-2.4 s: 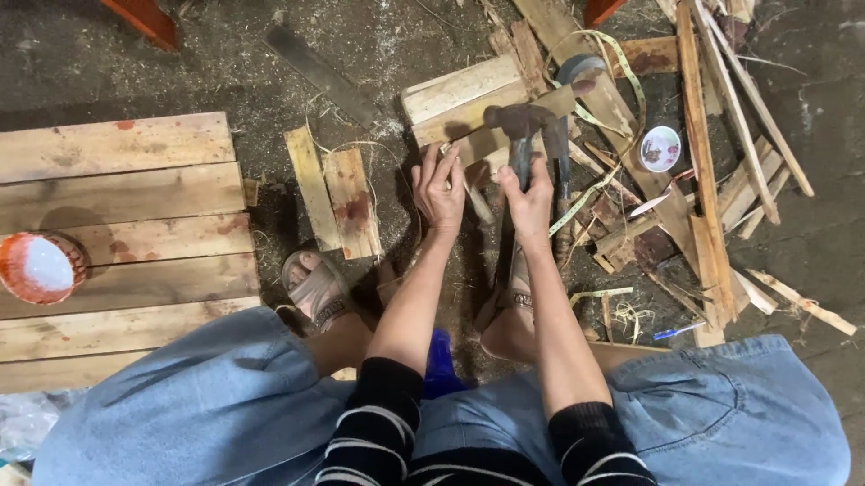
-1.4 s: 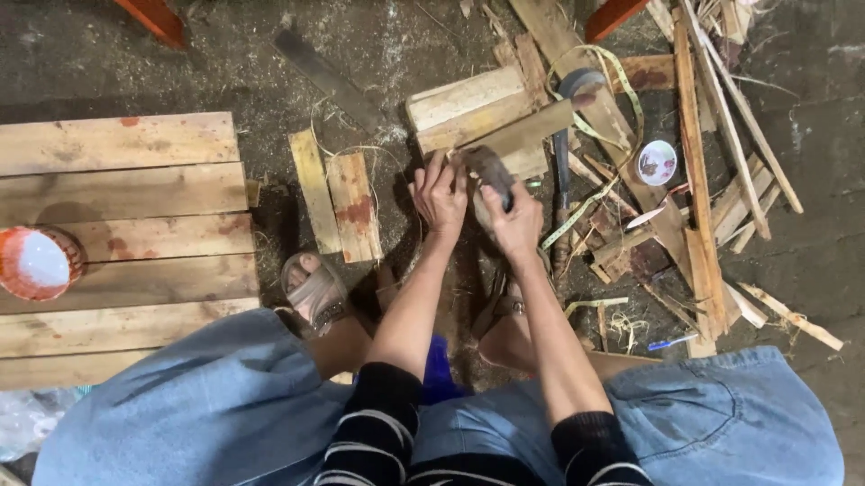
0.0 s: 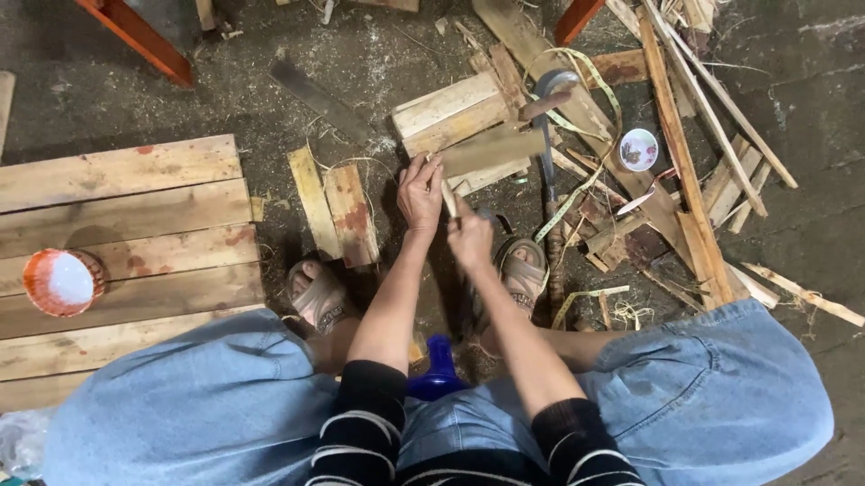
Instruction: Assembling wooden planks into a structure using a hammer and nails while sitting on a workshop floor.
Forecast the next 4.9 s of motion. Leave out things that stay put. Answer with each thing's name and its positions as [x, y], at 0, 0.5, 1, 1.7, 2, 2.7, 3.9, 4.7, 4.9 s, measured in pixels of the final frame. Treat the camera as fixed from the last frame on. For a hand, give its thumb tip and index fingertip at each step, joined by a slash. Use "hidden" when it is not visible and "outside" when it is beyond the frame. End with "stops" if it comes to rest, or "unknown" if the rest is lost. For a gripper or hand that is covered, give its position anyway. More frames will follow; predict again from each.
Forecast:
long thin wooden slat: [492, 151] [491, 168] [485, 165] [504, 169] [515, 170] [482, 154] stops
flat dark metal blade: [324, 105] [324, 105] [324, 105] [339, 85] [345, 94] [546, 133] [492, 119] stops
left hand: [441, 169]/[440, 158] [432, 174]/[432, 162] [426, 174]/[426, 163] [387, 159]/[394, 156] [386, 166]/[401, 157] [425, 162]/[424, 152] [428, 159]/[428, 148] stops
right hand: [456, 221]/[456, 196] [443, 226]/[447, 202] [491, 194]/[484, 197] [369, 133]/[379, 100] [390, 135]/[386, 117] [521, 190]/[531, 197] [505, 174]/[519, 172] [434, 204]/[443, 197] [430, 206]/[442, 198]

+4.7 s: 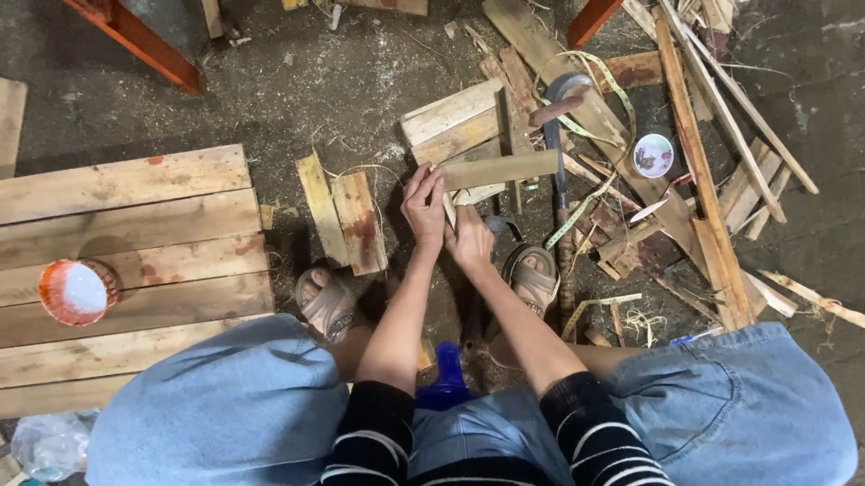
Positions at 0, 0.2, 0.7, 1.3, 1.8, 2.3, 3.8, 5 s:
short pale wooden slat: [450, 211] [449, 210] [454, 218] [457, 219] [458, 219] [457, 220] [459, 229] [456, 219]
right hand: [448, 223]/[457, 216] [445, 225]/[457, 217] [478, 172]/[480, 174] [487, 168]/[482, 173] [515, 193]/[528, 200] [529, 181]/[535, 180] [454, 176]/[454, 177] [472, 173]/[468, 175]

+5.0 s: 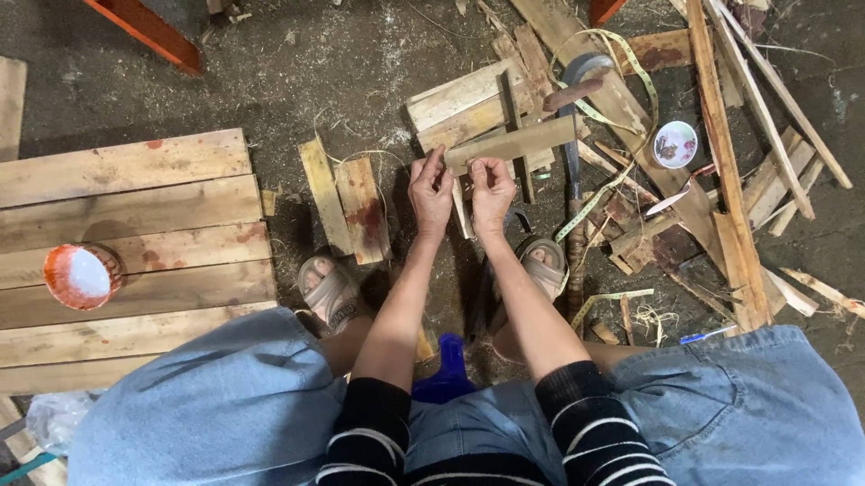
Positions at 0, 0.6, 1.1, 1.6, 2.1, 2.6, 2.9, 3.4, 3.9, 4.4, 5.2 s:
claw hammer with dark handle: [487, 277] [487, 277] [487, 277] [487, 277] [487, 277] [487, 277] [487, 277] [487, 277] [498, 265] [470, 208] [448, 189]
left hand: [452, 171]/[442, 145] [458, 170]/[440, 141] [459, 168]/[447, 144] [456, 165]/[447, 144] [450, 165]/[448, 145] [452, 167]/[456, 159] stops
right hand: [478, 159]/[474, 161] [477, 160]/[475, 162] [478, 158]/[475, 161] [477, 158]/[475, 160] [474, 162]/[470, 164] [459, 158]/[460, 160] [454, 162]/[456, 162] [527, 212]/[532, 217] [504, 243]/[508, 243] [478, 179]/[492, 194] [461, 177]/[478, 185]

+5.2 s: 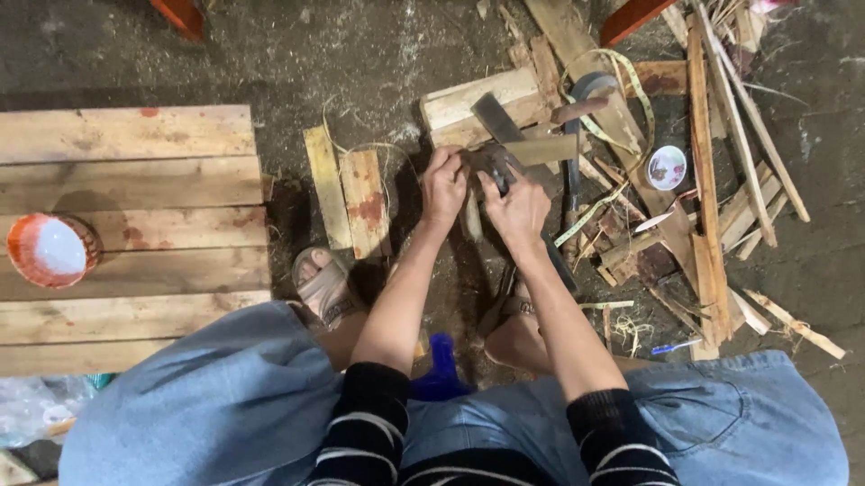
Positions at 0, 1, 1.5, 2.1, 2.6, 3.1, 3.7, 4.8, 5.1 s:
claw hammer with dark handle: [516, 205] [517, 197] [520, 197] [519, 195] [520, 197] [517, 198] [514, 207] [497, 257] [501, 252]
right hand: [481, 179]/[496, 190] [490, 178]/[505, 186] [487, 171]/[502, 186] [483, 167]/[502, 177] [487, 175]/[504, 183] [483, 178]/[499, 185] [475, 182]/[493, 192] [527, 232]/[527, 236] [514, 222]/[526, 231]

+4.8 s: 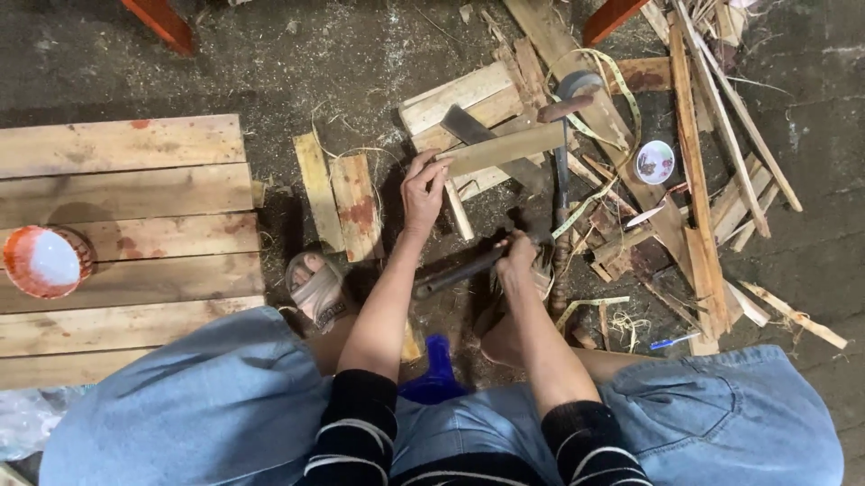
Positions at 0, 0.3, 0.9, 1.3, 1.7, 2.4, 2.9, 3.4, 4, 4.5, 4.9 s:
claw hammer with dark handle: [489, 257] [494, 252] [493, 260] [493, 260] [493, 260] [493, 260] [496, 255] [521, 239] [495, 202] [490, 205] [508, 200]
right hand: [518, 231]/[518, 234] [506, 222]/[519, 230] [484, 156]/[486, 155] [481, 154]/[480, 157] [481, 153]/[481, 157] [483, 153]/[485, 155] [486, 244]/[516, 240] [504, 237]/[538, 224] [478, 190]/[489, 202] [471, 198]/[482, 194] [491, 190]/[493, 206]

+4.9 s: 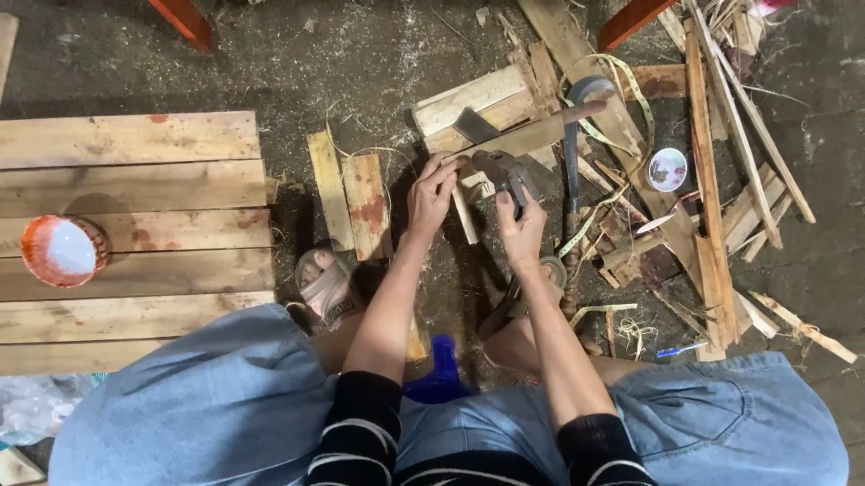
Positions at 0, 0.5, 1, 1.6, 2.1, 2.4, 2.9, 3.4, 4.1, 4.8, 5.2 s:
claw hammer with dark handle: [518, 203] [504, 203] [494, 204] [520, 188] [526, 221] [508, 261] [516, 262] stops
long thin wooden slat: [508, 144] [505, 145] [504, 146] [508, 146] [509, 144] [513, 142] [512, 144] [503, 154] [470, 172] stops
short pale wooden slat: [464, 213] [465, 216] [466, 218] [466, 214] [464, 212] [464, 208] [465, 209] [458, 203] [428, 219] stops
left hand: [456, 176]/[466, 164] [454, 173]/[460, 166] [455, 178]/[457, 178] [454, 173]/[464, 166] [452, 173]/[461, 162] [453, 172]/[465, 160] [455, 171]/[466, 161] [455, 173]/[459, 163] [419, 194]/[417, 188] stops
right hand: [500, 193]/[501, 208] [487, 196]/[497, 211] [471, 198]/[486, 200] [498, 182]/[497, 196] [525, 201]/[519, 218] [514, 229]/[515, 239] [513, 213]/[544, 206] [457, 228]/[466, 198] [434, 242]/[439, 229] [426, 243]/[437, 236] [425, 244]/[438, 239]

